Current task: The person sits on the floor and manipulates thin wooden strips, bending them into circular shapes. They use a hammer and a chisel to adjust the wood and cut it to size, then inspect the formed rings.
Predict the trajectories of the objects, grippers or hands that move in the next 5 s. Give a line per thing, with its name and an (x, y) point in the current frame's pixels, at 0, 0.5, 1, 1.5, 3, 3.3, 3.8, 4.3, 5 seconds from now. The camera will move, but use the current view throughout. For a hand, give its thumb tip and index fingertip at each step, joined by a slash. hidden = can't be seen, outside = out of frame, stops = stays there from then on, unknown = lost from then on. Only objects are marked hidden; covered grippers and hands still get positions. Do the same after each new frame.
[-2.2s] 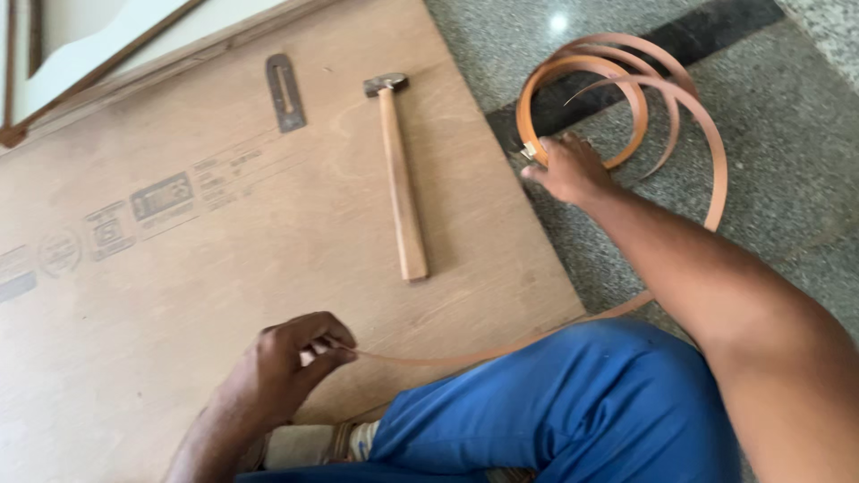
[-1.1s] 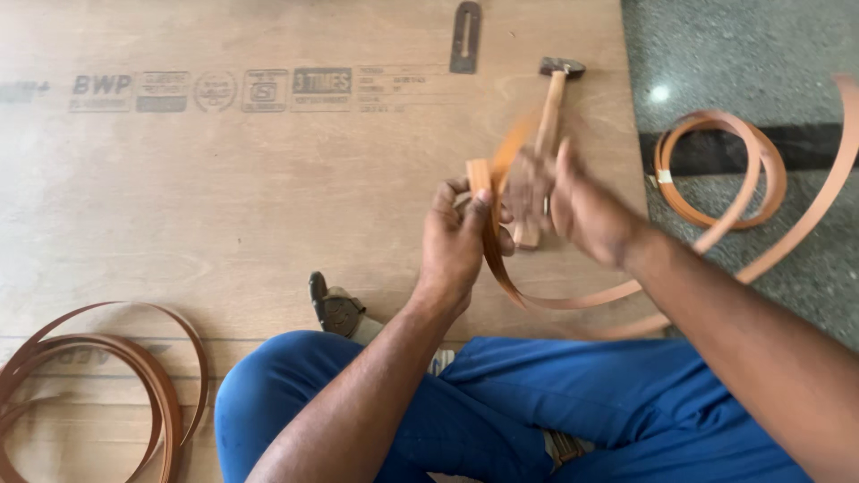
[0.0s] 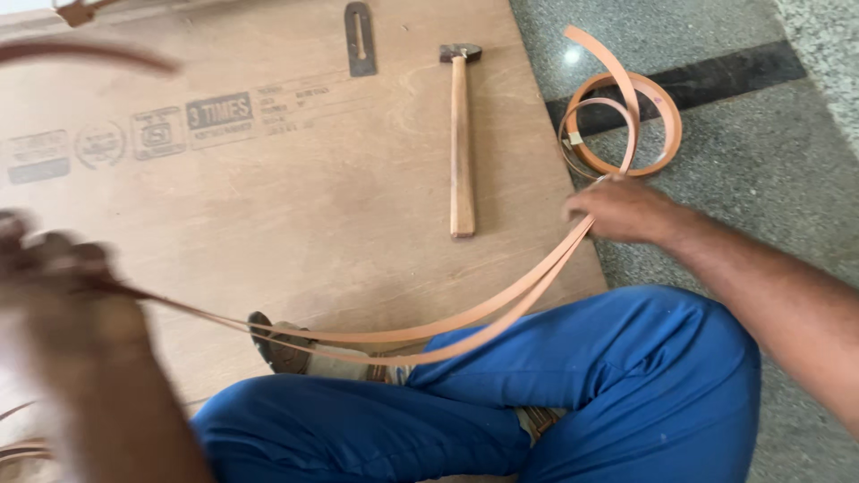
thin curling wooden strip: (429, 330) (539, 281) (563, 255) (549, 262) (691, 272) (657, 205) (609, 194) (395, 225) (381, 261)
thin curling wooden strip: (443, 353) (559, 281) (615, 245) (614, 258) (671, 246) (644, 195) (607, 193) (391, 231) (389, 267)
right hand: (576, 239)/(564, 219) (558, 21)/(530, 18) (412, 222)/(370, 229) (414, 229)/(388, 262) (441, 240)/(443, 248) (481, 239)/(488, 250) (517, 231)/(512, 235) (566, 206)/(577, 220) (532, 229)/(553, 239)

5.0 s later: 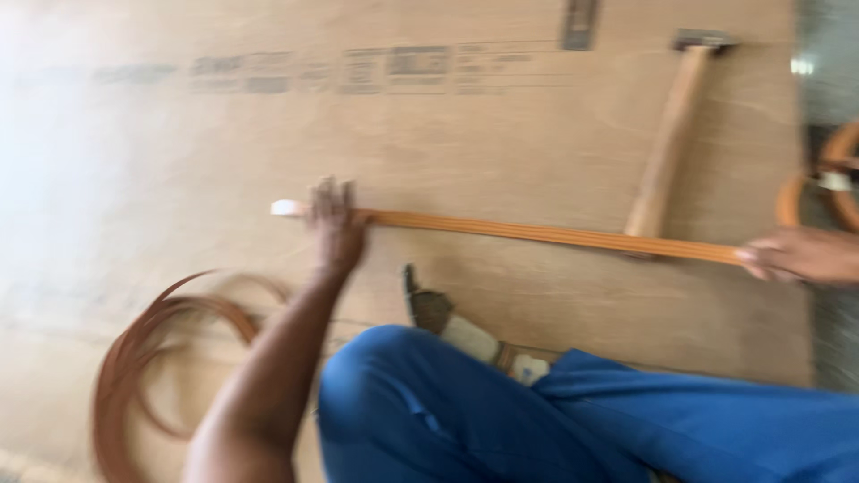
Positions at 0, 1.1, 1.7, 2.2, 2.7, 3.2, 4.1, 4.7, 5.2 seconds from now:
thin curling wooden strip: (537, 233) (531, 235) (530, 244) (524, 242) (547, 221) (422, 227) (287, 217) (285, 205) (288, 199)
thin curling wooden strip: (537, 236) (532, 237) (530, 245) (524, 243) (547, 224) (422, 229) (286, 220) (284, 208) (287, 202)
left hand: (374, 214)/(347, 181) (364, 210)/(360, 192) (365, 204)/(331, 183) (364, 200)/(333, 183) (384, 176)/(357, 153) (591, 241)/(571, 249) (387, 208)/(382, 215) (380, 208)/(380, 209) (399, 202)/(398, 203)
right hand: (738, 250)/(762, 269) (734, 274)/(763, 300) (725, 279)/(762, 305) (720, 278)/(754, 306) (745, 252)/(768, 272) (655, 255)/(668, 273) (692, 241)/(704, 259) (645, 253)/(651, 268) (666, 236)/(667, 220)

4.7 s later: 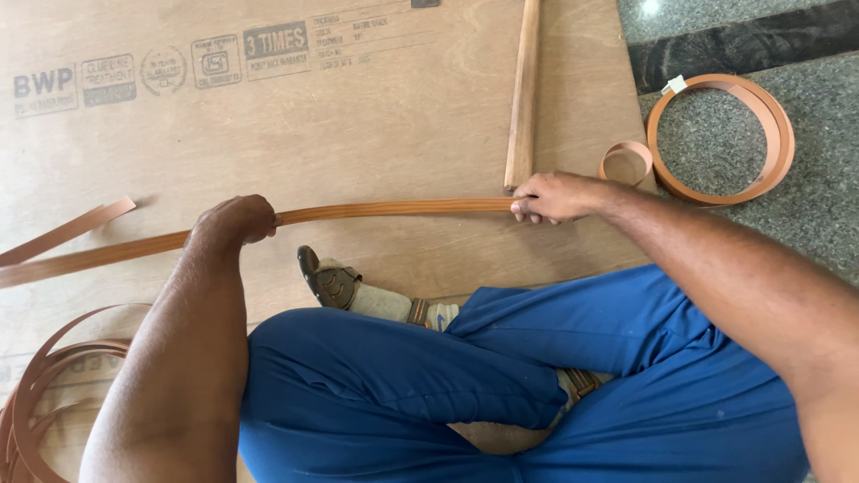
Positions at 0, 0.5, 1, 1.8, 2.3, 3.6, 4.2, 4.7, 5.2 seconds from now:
flat slotted metal blade: (425, 3) (425, 3) (425, 3) (425, 3) (425, 3) outside (430, 4) (491, 63) (612, 115)
thin curling wooden strip: (148, 246) (151, 239) (151, 233) (159, 222) (181, 208) (187, 168) (214, 173) (187, 187) (178, 201)
thin curling wooden strip: (148, 248) (151, 242) (151, 236) (159, 224) (181, 230) (159, 172) (183, 169) (157, 199) (155, 227)
left hand: (266, 229)/(268, 231) (285, 218)/(285, 220) (279, 212)/(272, 217) (286, 207)/(268, 194) (497, 242)/(498, 209) (509, 252)/(506, 221) (501, 260)/(508, 225) (500, 231)/(498, 209) (502, 219)/(513, 199)
right hand: (513, 208)/(523, 221) (527, 190)/(526, 177) (529, 194)/(530, 195) (522, 205)/(534, 197) (519, 208)/(531, 194) outside/(466, 9) (453, 34)/(456, 14) (491, 81)/(510, 47) (622, 95)/(618, 78)

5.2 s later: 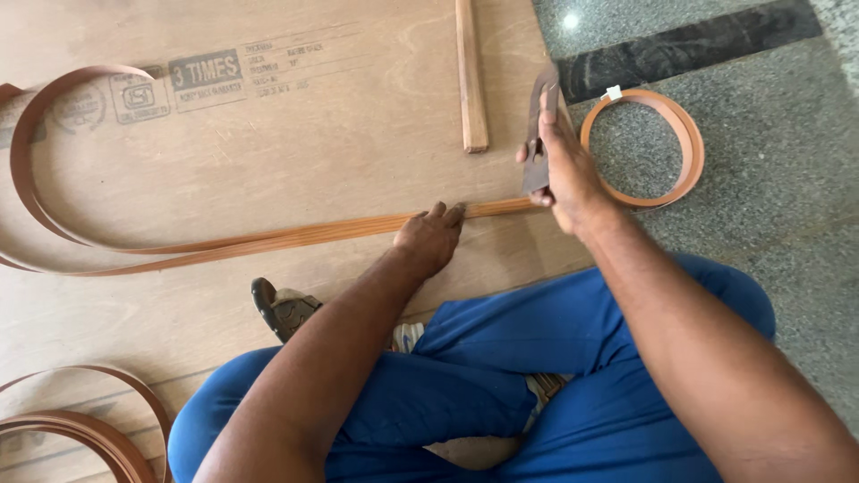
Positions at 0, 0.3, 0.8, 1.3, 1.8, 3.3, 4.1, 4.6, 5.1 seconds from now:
wooden-handled hammer: (468, 67) (468, 67) (468, 67) (468, 67) (468, 67) (456, 69) (488, 175) (418, 217) (402, 216)
flat slotted metal blade: (541, 131) (531, 146) (515, 194) (507, 198) (507, 205) (481, 207) (475, 205) (466, 212) (465, 215)
thin curling wooden strip: (94, 241) (87, 247) (106, 253) (110, 250) (100, 250) (136, 218) stops
thin curling wooden strip: (67, 272) (62, 282) (56, 284) (60, 279) (57, 278) (165, 196) stops
left hand: (449, 236)/(457, 217) (447, 235)/(457, 217) (450, 238)/(461, 216) (451, 238)/(460, 219) (448, 239)/(460, 218) (471, 140)/(457, 92) (415, 255)/(392, 240) (353, 275)/(321, 261) (340, 263)/(310, 250)
right hand: (546, 115)/(540, 102) (519, 153)/(510, 159) (495, 222)/(503, 191) (488, 223)/(493, 193) (490, 230)/(485, 200) (474, 226)/(471, 191) (478, 227)/(477, 208) (471, 231)/(473, 217) (472, 234)/(465, 201)

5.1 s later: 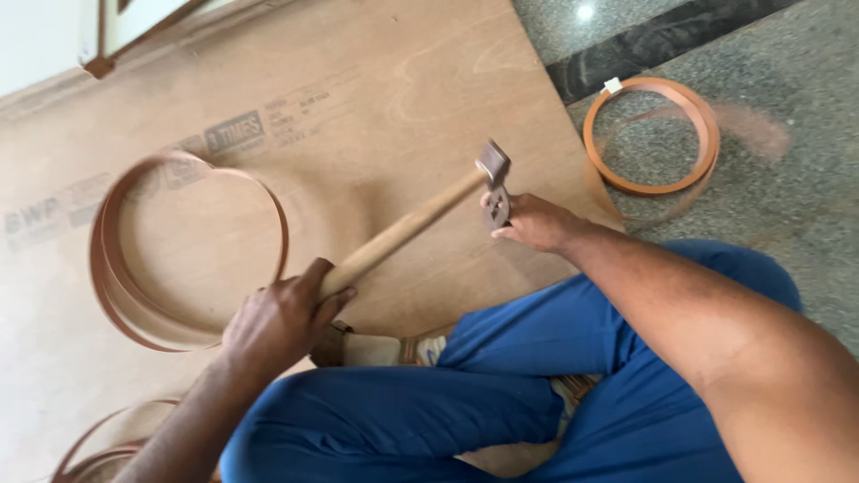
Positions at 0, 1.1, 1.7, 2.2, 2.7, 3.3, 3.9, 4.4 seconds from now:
wooden-handled hammer: (405, 231) (440, 165) stops
flat slotted metal blade: (498, 208) (491, 196) (492, 201) (441, 261) (463, 303) (752, 233) stops
chisel with white handle: hidden hidden hidden hidden hidden outside (459, 258) (472, 249)
thin curling wooden strip: (185, 255) (169, 259) outside outside outside hidden hidden hidden
left hand: (354, 281)/(329, 270) (255, 287)/(250, 278) (151, 439)/(140, 451) (248, 404)/(235, 398) (329, 426)/(290, 413) (174, 458)/(153, 452) (493, 238)/(497, 226) (410, 220)/(393, 214)
right hand: (495, 232)/(485, 199) (488, 229)/(509, 186) (490, 234)/(508, 191) (463, 284)/(445, 246) (475, 306)/(459, 285) (455, 294)/(457, 276) (595, 156)/(632, 153) (559, 120)/(558, 107)

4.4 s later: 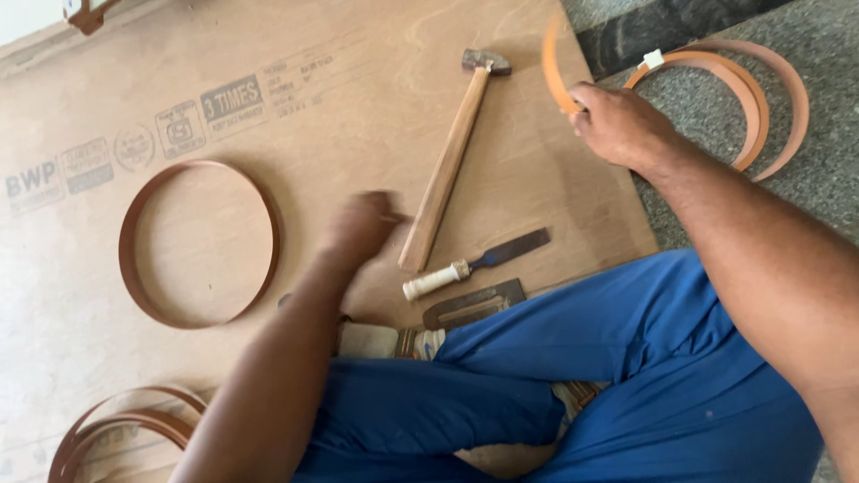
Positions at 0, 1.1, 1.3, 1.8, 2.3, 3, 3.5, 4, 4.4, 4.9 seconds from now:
taped coil of orange wooden strip: (695, 118) (695, 118) (695, 118) (695, 118) (695, 118) (695, 118) (695, 118) (804, 155) (834, 147) outside
thin curling wooden strip: (199, 244) (199, 244) (199, 244) (262, 211) (335, 184) (377, 228) (385, 177) (410, 162) (429, 198) (407, 144)
left hand: (408, 221)/(391, 212) (625, 150)/(631, 138) (427, 150)/(426, 137) (347, 170)/(339, 166) (504, 157)/(505, 149) (468, 112)/(488, 128) (432, 83)/(451, 79) (446, 72)/(459, 74) (410, 61)/(426, 67) (239, 45)/(273, 33)
right hand: (576, 120)/(577, 103) (515, 156)/(507, 152) (508, 156)/(501, 149) (483, 155)/(479, 155) (525, 93)/(489, 97) (447, 179)/(486, 63) (635, 174)/(638, 143) (779, 71)/(781, 59) (771, 215)/(786, 188) (785, 131)/(775, 125)

